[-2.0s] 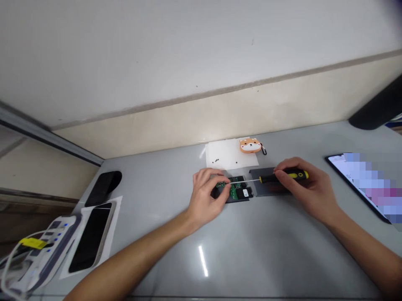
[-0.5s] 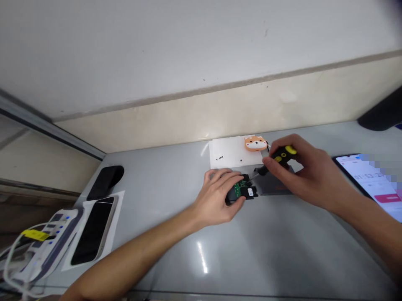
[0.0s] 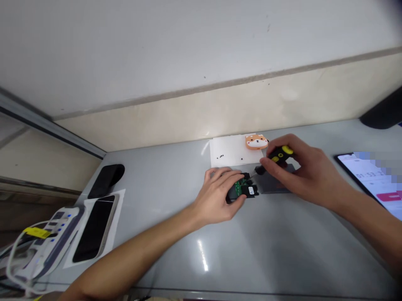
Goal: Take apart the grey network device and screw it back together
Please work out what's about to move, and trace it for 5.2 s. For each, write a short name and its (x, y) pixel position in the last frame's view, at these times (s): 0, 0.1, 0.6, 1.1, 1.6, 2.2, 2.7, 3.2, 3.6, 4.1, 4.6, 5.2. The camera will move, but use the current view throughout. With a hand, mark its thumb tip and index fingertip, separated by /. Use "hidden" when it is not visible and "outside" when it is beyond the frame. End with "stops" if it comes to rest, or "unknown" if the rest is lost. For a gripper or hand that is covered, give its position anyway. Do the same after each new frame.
black and yellow screwdriver: (270, 162) (270, 162) (267, 164) (266, 165) (268, 164) (273, 161) (278, 160) (280, 160) (279, 159) (274, 159) (270, 161) (267, 161)
left hand: (244, 194)/(247, 179) (244, 194)/(246, 181) (244, 194)/(244, 187) (243, 194)/(245, 186) (242, 194)/(244, 186) (244, 194)/(244, 187) (240, 188)/(240, 186) (238, 185)/(239, 187) (237, 185)/(238, 187) (245, 193)/(245, 178) stops
right hand: (259, 160)/(268, 157) (258, 161)/(268, 159) (255, 165)/(264, 162) (255, 167)/(264, 163) (257, 166)/(266, 162) (263, 160)/(271, 158) (262, 160)/(273, 153) (264, 160)/(274, 154) (266, 158)/(276, 154) (261, 159)/(272, 154) (258, 162)/(267, 158) (256, 162)/(265, 159)

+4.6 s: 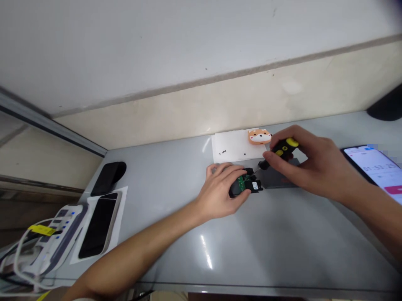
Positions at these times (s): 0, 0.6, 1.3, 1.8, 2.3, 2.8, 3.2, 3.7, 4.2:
black and yellow screwdriver: (276, 155) (273, 155) (268, 156) (273, 154) (262, 154) (270, 155) (277, 159) (272, 153) (270, 153)
left hand: (248, 189)/(249, 176) (248, 189)/(249, 176) (249, 189)/(250, 176) (249, 189)/(247, 182) stops
right hand: (264, 156)/(273, 152) (261, 156)/(270, 153) (258, 161)/(263, 158) (270, 151)/(279, 153) (273, 118)/(264, 150) (268, 127)/(272, 144) (272, 140)/(288, 151) (273, 126)/(279, 147) (272, 126)/(273, 147)

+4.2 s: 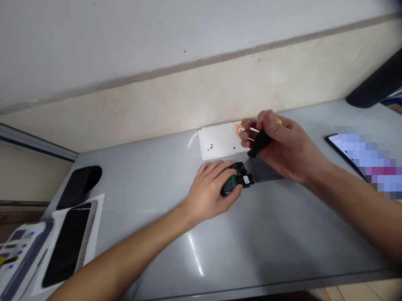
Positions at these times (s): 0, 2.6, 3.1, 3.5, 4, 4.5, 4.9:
black and yellow screwdriver: (260, 143) (257, 148) (254, 147) (252, 148) (254, 152) (255, 150) (262, 154)
device base with green circuit board: (236, 177) (226, 186) (226, 186) (226, 186) (230, 182) stops
right hand: (262, 110)/(263, 136) (261, 101)/(250, 140) (256, 101)/(247, 141) (262, 101)/(247, 140) (261, 122)/(251, 149) (262, 115)/(252, 136) (258, 121)/(274, 143)

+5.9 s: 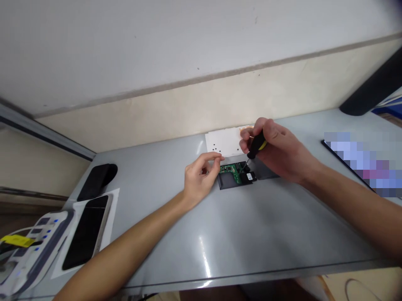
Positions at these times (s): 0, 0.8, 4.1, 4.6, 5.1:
black and yellow screwdriver: (256, 145) (262, 148) (259, 145) (257, 147) (256, 137)
left hand: (219, 159)/(221, 159) (208, 154)/(220, 144) unknown
right hand: (262, 119)/(261, 140) (256, 120)/(267, 139) (257, 118)/(261, 139) (263, 110)/(262, 138) (247, 122)/(257, 131)

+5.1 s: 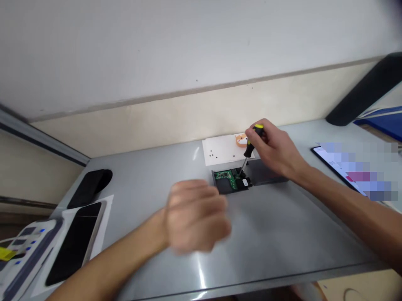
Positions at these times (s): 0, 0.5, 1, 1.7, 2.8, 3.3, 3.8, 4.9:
black and yellow screwdriver: (251, 145) (256, 137) (252, 139) (249, 141) (249, 140) (247, 139) (239, 146) (229, 149)
tiny black screw: (234, 156) (235, 156) (225, 164) (221, 166) (222, 166) (220, 166) (218, 172) (219, 176)
left hand: (218, 215)/(213, 233) (207, 165)/(198, 175) (218, 170)/(220, 164) (220, 168)/(221, 168) (221, 168)/(222, 169) (206, 168)/(217, 166) (199, 161)/(210, 158) (201, 155)/(212, 156)
right hand: (243, 131)/(252, 140) (254, 125)/(257, 132) (257, 119)/(257, 131) (254, 121)/(252, 132) (258, 119)/(252, 128) (253, 120)/(250, 129) (237, 133)/(238, 139) (210, 135)/(215, 141)

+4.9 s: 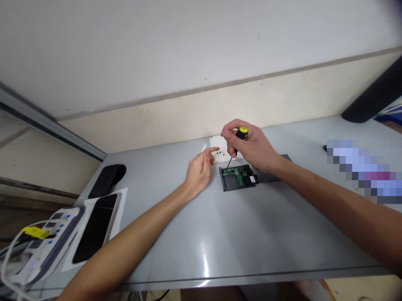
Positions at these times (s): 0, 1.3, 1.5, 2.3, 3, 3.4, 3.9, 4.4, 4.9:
black and yellow screwdriver: (237, 145) (237, 140) (233, 146) (239, 142) (235, 146) (237, 144) (243, 142) (287, 133) (276, 161)
left hand: (209, 150)/(219, 152) (222, 159)/(222, 172) (223, 160)/(222, 173) (223, 161)/(223, 174) (222, 161)/(222, 174) (224, 164)/(222, 176) (225, 165)/(222, 177) (224, 165)/(224, 176) (231, 194)/(237, 166)
right hand: (218, 130)/(223, 137) (241, 110)/(233, 132) (226, 131)/(234, 138) (241, 107)/(232, 128) (232, 118)/(231, 136) (242, 111)/(229, 135) (233, 131)/(232, 136) (264, 135)/(268, 143) (270, 173)/(259, 164)

